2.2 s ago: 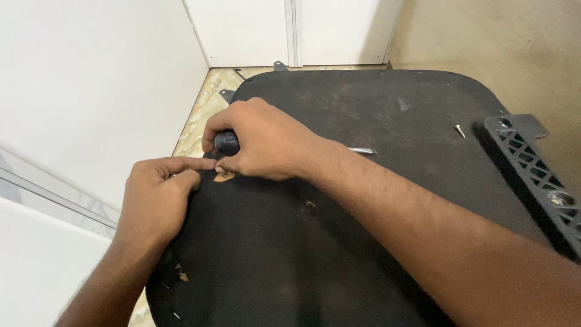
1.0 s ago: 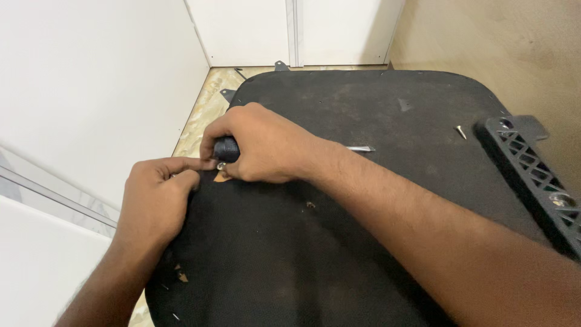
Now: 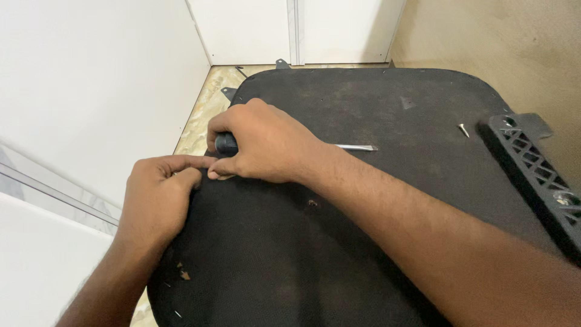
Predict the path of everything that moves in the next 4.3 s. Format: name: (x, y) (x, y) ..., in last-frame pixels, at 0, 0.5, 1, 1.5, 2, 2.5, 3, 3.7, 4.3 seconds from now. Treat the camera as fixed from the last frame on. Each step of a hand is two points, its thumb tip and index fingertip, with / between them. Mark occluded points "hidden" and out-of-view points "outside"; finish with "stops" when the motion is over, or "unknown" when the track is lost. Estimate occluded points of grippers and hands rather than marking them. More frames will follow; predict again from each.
black-handled flat screwdriver: (226, 143) (337, 136) (337, 139) (339, 141) (334, 138) (352, 130) (320, 111) stops
silver screw: hidden hidden (219, 109) (243, 127) (234, 117) (239, 115) (243, 113) (246, 104) (245, 108)
silver screw: hidden hidden (207, 109) (203, 108) (198, 107) (194, 106) (196, 110) (198, 115) (203, 112)
left hand: (193, 180)/(211, 168) (178, 173)/(204, 162) (220, 111)/(223, 82) (253, 138)/(244, 89) (241, 119)/(241, 87) (203, 103)/(217, 87) (206, 115)/(230, 108) (203, 116)/(222, 103) (213, 112)/(218, 92)
right hand: (218, 174)/(219, 152) (252, 153)/(246, 136) (268, 147)/(247, 119) (253, 146)/(253, 123) (253, 142)/(246, 115) (277, 133)/(279, 125) (250, 117)/(248, 102) (249, 112)/(248, 97) (249, 114)/(251, 104)

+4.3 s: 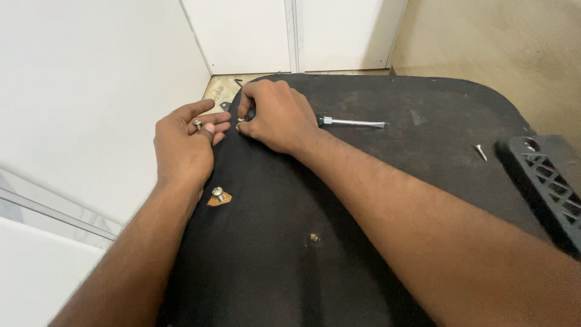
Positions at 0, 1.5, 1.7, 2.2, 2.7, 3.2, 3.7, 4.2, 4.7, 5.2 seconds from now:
black-handled flat screwdriver: (321, 120) (325, 122) (325, 123) (328, 120) (329, 121) (331, 122) (332, 117) (327, 117) (367, 164) (319, 215)
black chair seat with armrest: (360, 231) (360, 231) (360, 231) (360, 231) (360, 231) (360, 231) (360, 231) (360, 231) (362, 227) (367, 240)
silver screw: (241, 120) (243, 128) (244, 127) (244, 125) (245, 122) (248, 125) (247, 118) (232, 100) (253, 168) (178, 278)
silver screw: (198, 124) hidden hidden hidden hidden hidden (161, 135) (128, 240) (131, 242) (135, 247)
left hand: (208, 125)/(213, 103) (235, 127)/(238, 113) (235, 127)/(238, 113) (238, 128)/(240, 115) (239, 129)/(239, 113) (230, 128)/(233, 107) (198, 143)/(201, 125) (183, 236)/(177, 208) (164, 244)/(169, 208) (162, 274)/(177, 208)
right hand: (245, 126)/(248, 116) (253, 131)/(249, 126) (254, 128)/(251, 126) (253, 129)/(250, 129) (253, 127)/(249, 116) (254, 129)/(248, 124) (251, 124)/(246, 116) (232, 106)/(228, 91) (253, 167)/(252, 157) (180, 274)/(172, 257)

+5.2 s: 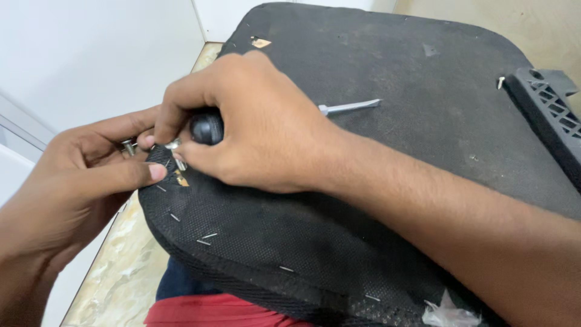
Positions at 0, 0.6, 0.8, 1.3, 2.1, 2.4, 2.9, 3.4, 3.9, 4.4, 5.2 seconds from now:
black-handled flat screwdriver: (321, 110) (330, 107) (338, 109) (237, 35) outside outside outside outside outside outside outside
black chair seat with armrest: (363, 150) (378, 144) (379, 151) (436, 161) (544, 202) outside stops
silver screw: (177, 155) (161, 143) (167, 128) (178, 110) (199, 83) (216, 58) (221, 33) (218, 27) (221, 38) (233, 64) (227, 71)
silver screw: (129, 147) (121, 118) hidden hidden hidden hidden hidden hidden hidden hidden hidden
left hand: (157, 175)/(172, 120) (166, 154)/(180, 112) (164, 148)/(171, 129) (184, 136)/(188, 127) (215, 103)/(210, 114) (233, 78)/(222, 85) (238, 62)/(228, 64) (237, 56)/(229, 66) (237, 59)/(240, 51) (225, 40)/(236, 33) (227, 46)/(239, 46)
right hand: (179, 151)/(172, 135) (165, 148)/(171, 133) (158, 154)/(186, 129) (158, 78)/(194, 42) unknown

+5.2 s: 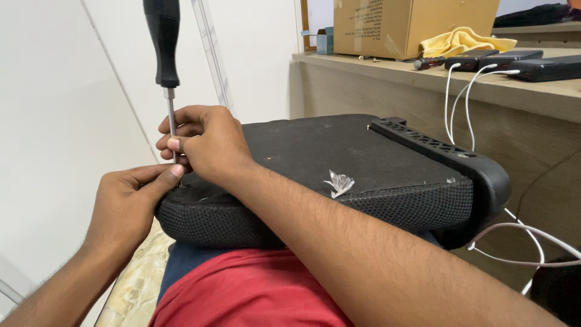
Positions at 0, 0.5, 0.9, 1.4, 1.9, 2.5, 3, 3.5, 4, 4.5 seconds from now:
black-handled flat screwdriver: (167, 77) (138, 82) (104, 92) (137, 92) (234, 80) (226, 85) (229, 90) (239, 89) (234, 89) (192, 91)
black chair seat with armrest: (313, 167) (313, 167) (271, 170) (272, 173) (317, 173) (317, 179) (320, 182) stops
silver screw: (179, 183) (161, 189) (142, 198) (153, 202) (253, 190) (239, 211) stops
silver screw: hidden hidden hidden hidden hidden (185, 204) (193, 214) hidden hidden hidden
left hand: (178, 171)/(184, 172) (158, 178)/(163, 179) (136, 187)/(142, 191) (148, 189)/(155, 197) (248, 202)/(243, 204) (246, 195)/(233, 205) (237, 199)/(240, 213) (237, 202)/(238, 205) (235, 200)/(239, 197) (236, 193)/(240, 201)
right hand: (175, 137)/(165, 129) (153, 141)/(146, 134) (127, 154)/(125, 148) (136, 156)/(134, 148) (242, 153)/(233, 143) (231, 161)/(225, 150) (227, 166)/(229, 158) (225, 169)/(231, 160) (222, 170)/(231, 166) (220, 132)/(207, 133)

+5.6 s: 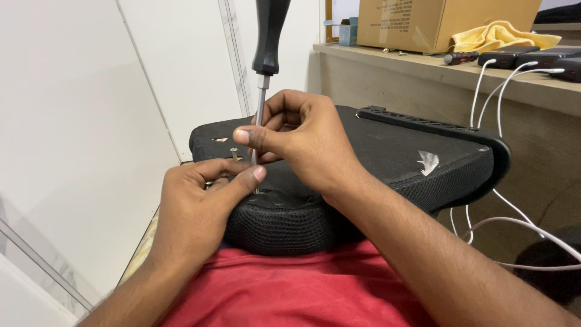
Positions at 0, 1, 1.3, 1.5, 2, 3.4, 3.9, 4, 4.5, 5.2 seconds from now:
black-handled flat screwdriver: (265, 66) (253, 72) (248, 71) (253, 71) (258, 71) (247, 73) (264, 73) (260, 73) (287, 82) (265, 74)
right hand: (238, 131)/(258, 130) (243, 128)/(238, 131) (253, 134)/(237, 129) (253, 134)/(244, 128) (247, 129)/(245, 129) (242, 139)/(242, 137) (258, 131)/(245, 127) (255, 134)/(250, 129) (272, 126)/(253, 117) (256, 120)/(242, 128)

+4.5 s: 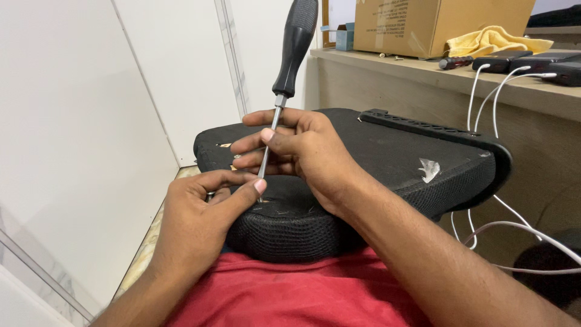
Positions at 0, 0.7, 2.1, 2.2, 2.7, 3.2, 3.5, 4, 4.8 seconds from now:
black-handled flat screwdriver: (284, 87) (262, 80) (257, 85) (248, 84) (282, 88) (274, 85) (262, 84) (268, 86) (263, 85)
right hand: (270, 131)/(251, 123) (254, 125)/(240, 134) (252, 145)/(254, 136) (248, 147)/(253, 138) (268, 130)/(246, 123) (258, 133)/(250, 135) (248, 138)/(248, 142) (257, 138)/(247, 137) (258, 138)/(245, 136)

